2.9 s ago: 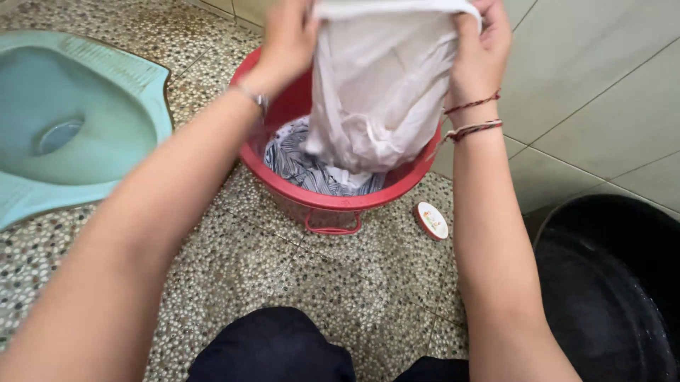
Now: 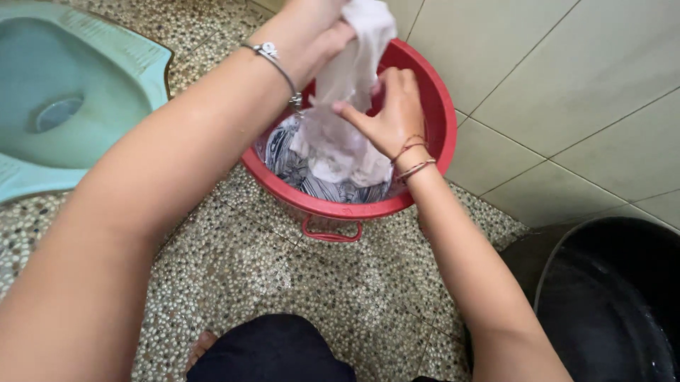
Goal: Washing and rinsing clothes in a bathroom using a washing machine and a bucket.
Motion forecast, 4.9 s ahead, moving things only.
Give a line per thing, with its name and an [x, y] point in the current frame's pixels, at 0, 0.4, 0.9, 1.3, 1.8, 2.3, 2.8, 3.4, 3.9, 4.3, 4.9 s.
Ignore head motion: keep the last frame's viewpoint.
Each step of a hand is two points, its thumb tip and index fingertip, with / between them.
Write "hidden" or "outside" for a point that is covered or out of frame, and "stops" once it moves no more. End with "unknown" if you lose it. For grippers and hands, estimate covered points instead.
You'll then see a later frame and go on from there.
white garment: [345, 106] [351, 113] [362, 125] [372, 126] [375, 135] [355, 145] [351, 154] [349, 148] [339, 150] stops
left hand: outside outside/[352, 6] [340, 80]/[338, 59] [364, 92]/[354, 109] [361, 115]/[371, 116] [340, 107]/[355, 105] [344, 110]/[350, 111] [346, 112]/[346, 102] [317, 100]/[309, 92] [314, 95]/[308, 92] [307, 90]/[303, 86]
right hand: [336, 108]/[381, 89] [393, 107]/[388, 104] [412, 103]/[391, 91] [428, 66]/[412, 61] [425, 73]/[413, 73] [389, 98]/[387, 89] [354, 109]/[356, 100] [396, 90]/[395, 107] [357, 140]/[358, 136] [344, 131]/[347, 130] [492, 95]/[484, 104]

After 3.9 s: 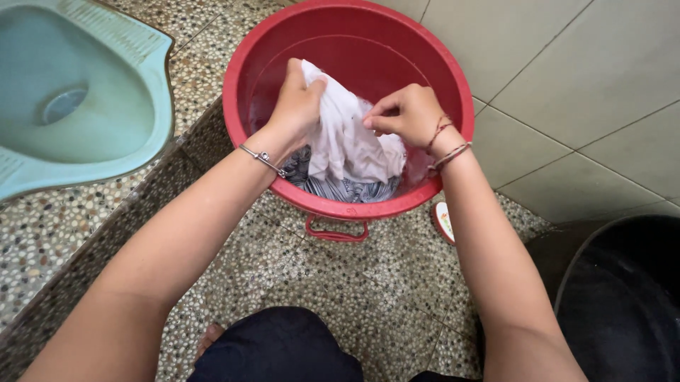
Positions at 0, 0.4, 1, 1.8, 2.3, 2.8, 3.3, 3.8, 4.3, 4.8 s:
white garment: [348, 133] [345, 132] [350, 129] [349, 117] [351, 112] [368, 116] [357, 123] [371, 121] [366, 137] [356, 124]
left hand: [324, 79]/[317, 69] [321, 73]/[315, 70] [314, 68]/[310, 63] [328, 74]/[320, 47] [339, 93]/[317, 27] [339, 66]/[320, 76] [327, 83]/[300, 71] [359, 95]/[331, 99] [379, 107]/[352, 106] [322, 71]/[324, 72]
right hand: [368, 122]/[368, 118] [353, 112]/[357, 111] [520, 69]/[509, 80] [495, 79]/[500, 58] [373, 108]/[378, 102] [431, 66]/[408, 84] [396, 90]/[398, 84] [396, 63]/[378, 77] [387, 69]/[367, 87] [389, 89]/[383, 88]

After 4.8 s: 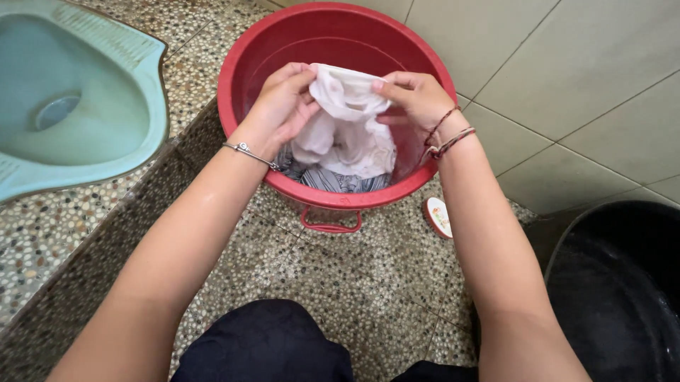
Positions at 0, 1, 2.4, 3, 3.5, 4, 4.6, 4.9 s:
white garment: [347, 119] [340, 121] [342, 133] [346, 117] [335, 139] [331, 139] [325, 126] [345, 129]
left hand: [313, 68]/[315, 69] [332, 80]/[338, 87] [320, 78]/[315, 63] [299, 75]/[295, 67] [285, 64]/[281, 60] [291, 69]/[286, 64] stops
right hand: [378, 83]/[372, 83] [373, 64]/[361, 73] [392, 89]/[392, 96] [308, 129]/[310, 122] [338, 152]/[337, 133] [339, 144]/[346, 138] [369, 149]/[371, 134] [333, 160]/[339, 147]

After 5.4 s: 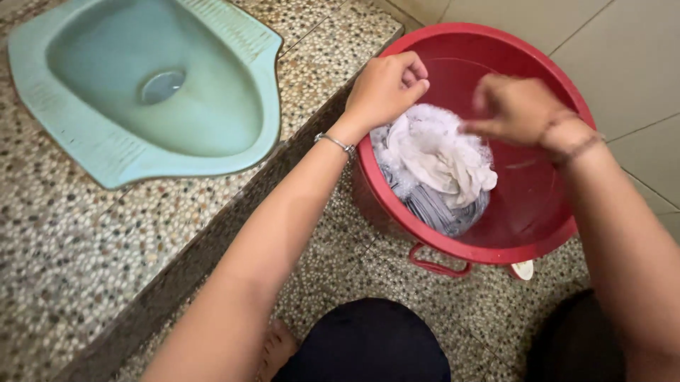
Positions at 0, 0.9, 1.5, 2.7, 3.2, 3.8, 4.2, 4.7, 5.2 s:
grey and black striped garment: [430, 204] [430, 204] [430, 204] [398, 207] [523, 140] [413, 203] [397, 206] [423, 158] [414, 174]
left hand: [426, 85]/[420, 79] [479, 23]/[481, 27] [480, 35]/[483, 37] [421, 62]/[418, 63] [419, 65]/[417, 66] [421, 66]/[418, 66] [425, 61]/[423, 60] [434, 61]/[432, 60] [434, 48]/[432, 47]
right hand: [467, 135]/[480, 118] [442, 216]/[415, 200] [441, 216]/[412, 179] [376, 171]/[379, 158] [554, 73]/[549, 68] [419, 225]/[380, 183] [387, 194]/[386, 190] [454, 145]/[436, 127] [388, 170]/[383, 146]

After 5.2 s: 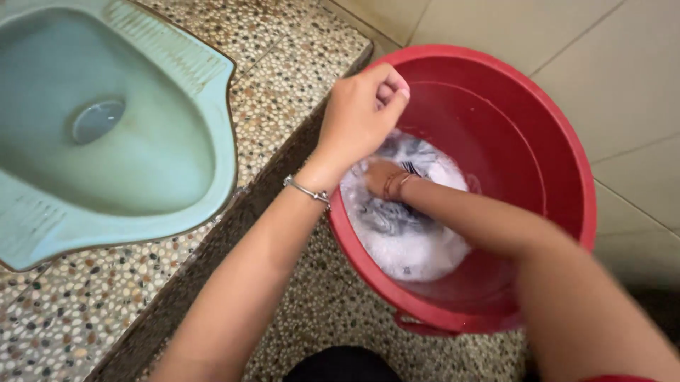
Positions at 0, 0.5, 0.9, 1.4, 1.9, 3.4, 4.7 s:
grey and black striped garment: [395, 202] [396, 196] [408, 194] [405, 200] [481, 157] [459, 181] [444, 181]
left hand: [402, 93]/[400, 92] [400, 98]/[396, 99] [406, 96]/[401, 95] [404, 98]/[400, 99] [404, 94]/[400, 94] [436, 83]/[448, 83] [438, 101]/[445, 106]
right hand: [367, 200]/[360, 174] [386, 179]/[382, 154] [390, 227]/[374, 190] [379, 168]/[369, 155] [517, 124]/[501, 99] [515, 166]/[503, 119] [464, 97]/[468, 92]

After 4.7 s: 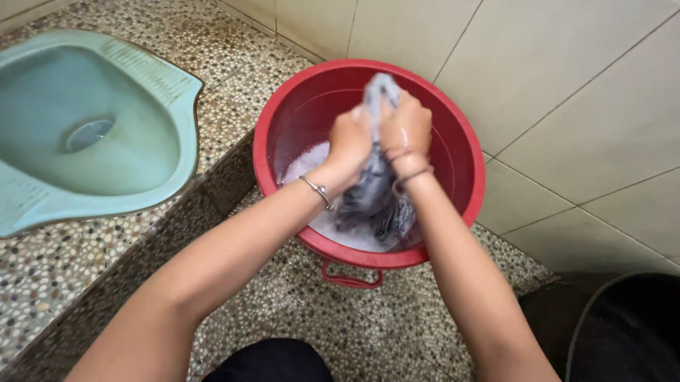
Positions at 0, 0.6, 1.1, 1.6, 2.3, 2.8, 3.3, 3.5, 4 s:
grey and black striped garment: [374, 170] [372, 171] [386, 152] [384, 123] [390, 151] [371, 120] [375, 96] [372, 127] [379, 156]
left hand: [364, 107]/[373, 112] [359, 115]/[362, 131] [379, 101]/[375, 95] [347, 8]/[349, 17] [424, 174]/[417, 101] [365, 25]/[387, 37] outside/[322, 3] [349, 57]/[357, 60] [389, 135]/[392, 133]
right hand: [377, 99]/[383, 98] [392, 106]/[391, 108] [385, 106]/[431, 58] [386, 148]/[389, 130] [415, 77]/[422, 69] [358, 183]/[362, 123] [449, 88]/[426, 81] [456, 85]/[434, 74] [416, 107]/[415, 93]

